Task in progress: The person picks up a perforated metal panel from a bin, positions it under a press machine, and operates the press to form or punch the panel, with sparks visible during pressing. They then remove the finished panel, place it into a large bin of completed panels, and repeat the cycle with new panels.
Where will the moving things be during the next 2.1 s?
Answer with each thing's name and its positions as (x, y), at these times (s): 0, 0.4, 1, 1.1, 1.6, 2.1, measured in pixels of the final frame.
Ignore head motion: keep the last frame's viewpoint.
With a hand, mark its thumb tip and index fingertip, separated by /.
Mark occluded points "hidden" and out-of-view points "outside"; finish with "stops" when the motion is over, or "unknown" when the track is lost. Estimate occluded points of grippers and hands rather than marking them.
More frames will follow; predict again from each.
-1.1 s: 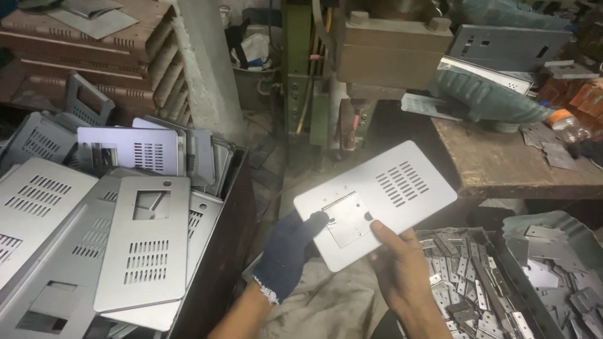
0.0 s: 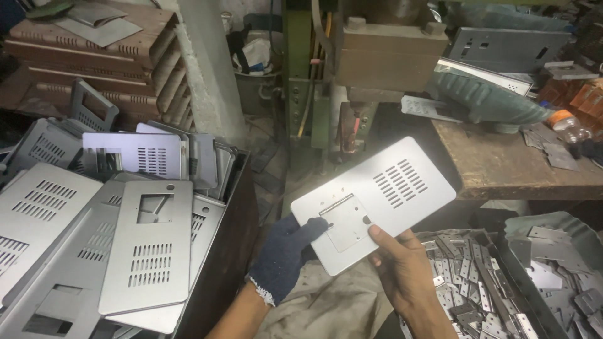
perforated silver metal panel with hinged flap: (373, 204) (373, 203) (374, 202) (373, 201) (383, 178) (370, 133)
left hand: (319, 223)/(328, 215) (320, 222)/(330, 213) (321, 220)/(330, 210) (322, 219)/(330, 212) (332, 195)/(340, 187) (330, 144)/(329, 136)
right hand: (375, 229)/(378, 217) (374, 228)/(378, 215) (376, 227)/(379, 216) (377, 226)/(379, 216) (390, 198)/(391, 182) (387, 142)/(383, 140)

